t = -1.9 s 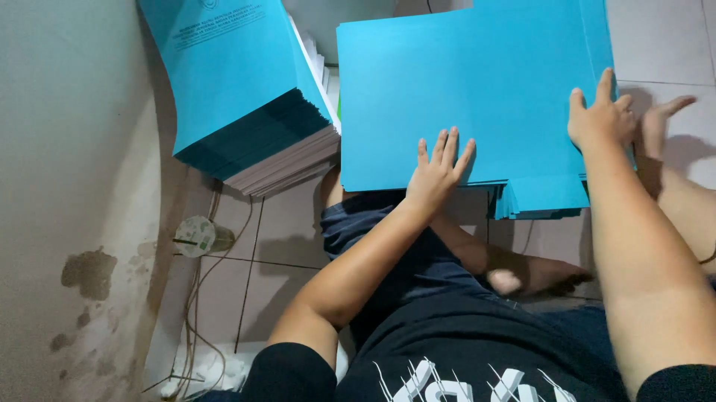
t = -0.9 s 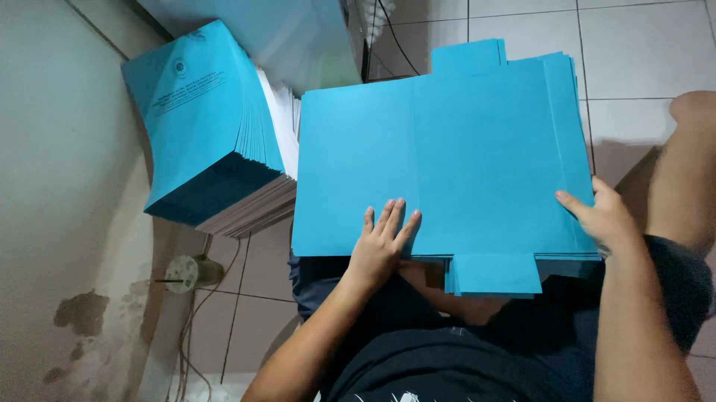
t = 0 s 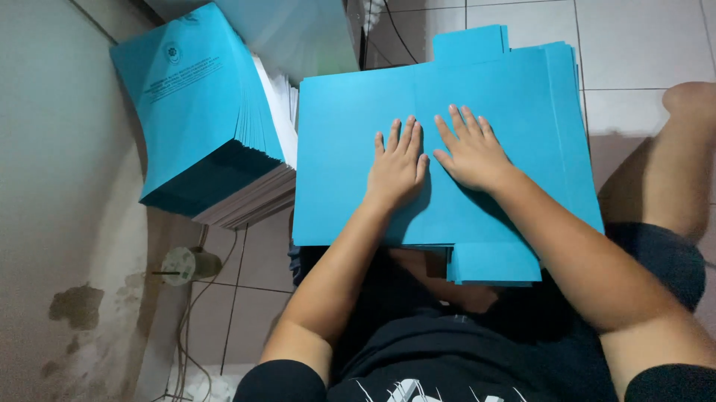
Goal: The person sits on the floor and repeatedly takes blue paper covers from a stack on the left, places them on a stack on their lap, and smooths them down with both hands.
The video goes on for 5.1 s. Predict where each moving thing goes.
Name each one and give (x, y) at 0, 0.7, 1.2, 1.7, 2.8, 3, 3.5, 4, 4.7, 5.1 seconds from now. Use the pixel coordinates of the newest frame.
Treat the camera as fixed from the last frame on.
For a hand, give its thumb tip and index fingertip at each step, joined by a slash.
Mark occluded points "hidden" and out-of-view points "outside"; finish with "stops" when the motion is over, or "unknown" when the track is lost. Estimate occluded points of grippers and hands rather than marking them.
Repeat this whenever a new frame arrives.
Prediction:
blue paper folder: (182, 100) (182, 100) (182, 100) (182, 100) (182, 100) (191, 115) (189, 130) (197, 133) (379, 102) (501, 145)
left hand: (425, 156)/(421, 126) (420, 154)/(414, 124) (451, 119)/(434, 89) (442, 157)/(433, 126) (176, 197)/(164, 178) (172, 192)/(166, 179) (157, 212)/(163, 205) (181, 226)/(174, 216) (342, 247)/(338, 238) (412, 173)/(418, 161)
right hand: (435, 151)/(439, 120) (498, 135)/(527, 102) (497, 139)/(526, 105) (499, 138)/(529, 106) (216, 174)/(191, 151) (219, 155)/(224, 163) (203, 129)/(217, 134) (231, 115)/(241, 125) (427, 113)/(415, 93) (563, 169)/(584, 137)

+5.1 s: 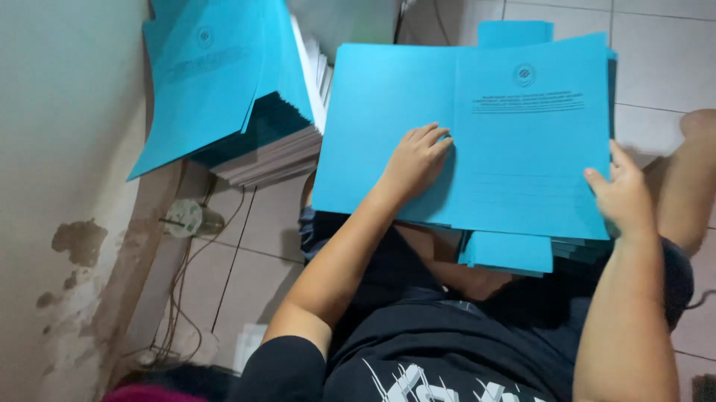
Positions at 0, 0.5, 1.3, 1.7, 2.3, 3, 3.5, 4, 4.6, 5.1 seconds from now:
blue paper folder: (529, 140) (527, 140) (526, 142) (536, 121) (467, 141) (467, 149) stops
left hand: (443, 152)/(452, 141) (463, 182)/(459, 130) (460, 185)/(461, 138) (446, 165)/(460, 139) (316, 103)/(346, 74) (436, 129)/(444, 100) (434, 128)/(437, 98) (432, 122)/(433, 94) (434, 120)/(436, 94) (458, 131)/(459, 106)
right hand: (588, 170)/(613, 142) (587, 168)/(608, 134) (592, 168)/(607, 145) (604, 142)/(562, 124) (441, 182)/(448, 150) (438, 187)/(448, 152) (441, 93)/(453, 66) (442, 82)/(454, 56) (445, 154)/(457, 121) (515, 199)/(514, 208)

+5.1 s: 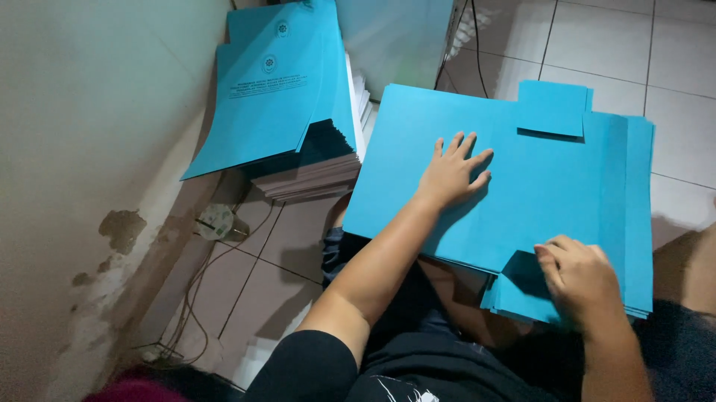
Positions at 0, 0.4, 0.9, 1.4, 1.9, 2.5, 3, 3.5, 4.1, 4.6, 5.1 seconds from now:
left hand: (488, 174)/(492, 151) (489, 173)/(493, 151) (487, 174)/(492, 152) (468, 170)/(476, 140) (469, 170)/(475, 143) (468, 168)/(475, 146) (467, 163)/(469, 136) (467, 162)/(469, 135) (485, 169)/(479, 137) stops
right hand: (540, 246)/(536, 255) (494, 245)/(510, 249) (471, 234)/(480, 202) (482, 179)/(488, 152) (481, 131)/(489, 106) (481, 127)/(491, 103) (482, 139)/(492, 113) (472, 243)/(482, 208) (574, 219)/(603, 197) (611, 123)/(621, 112) (581, 191)/(604, 165)

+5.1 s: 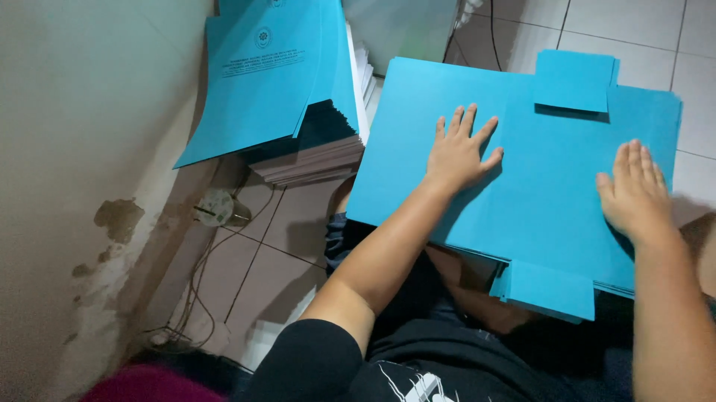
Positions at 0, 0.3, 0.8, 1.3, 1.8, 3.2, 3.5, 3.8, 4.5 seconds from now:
left hand: (501, 150)/(496, 117) (500, 150)/(495, 117) (500, 151)/(494, 118) (498, 150)/(493, 118) (498, 150)/(493, 118) (499, 159)/(506, 134) (500, 159)/(506, 133) (503, 161)/(509, 130) (501, 163)/(499, 128)
right hand: (601, 173)/(627, 144) (570, 270)/(594, 201) (553, 278)/(557, 281) (538, 304)/(555, 260) (534, 299)/(557, 267) (566, 246)/(559, 227) (548, 246)/(548, 224) (514, 238)/(530, 204) (543, 96)/(576, 71)

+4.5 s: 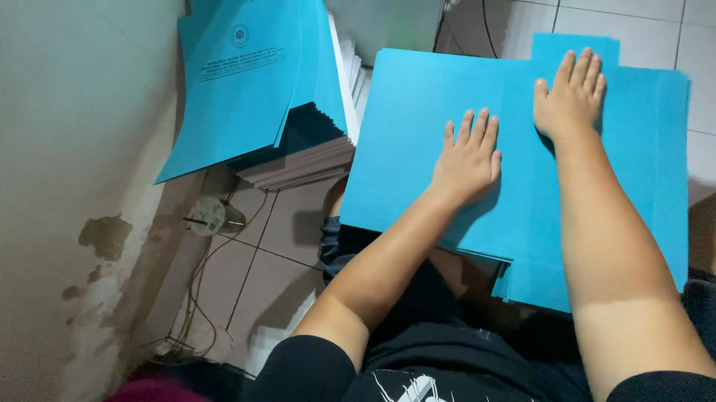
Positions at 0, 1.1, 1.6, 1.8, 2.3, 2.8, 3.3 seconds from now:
left hand: (499, 155)/(495, 117) (500, 148)/(491, 113) (587, 107)/(593, 68) (578, 102)/(576, 62) (451, 174)/(438, 138) (387, 164)/(361, 138) (466, 195)/(455, 158)
right hand: (541, 81)/(575, 52) (611, 158)/(658, 131) (610, 158)/(655, 131) (611, 155)/(658, 130) (621, 156)/(674, 138) (646, 179)/(684, 182) (531, 206)/(545, 166)

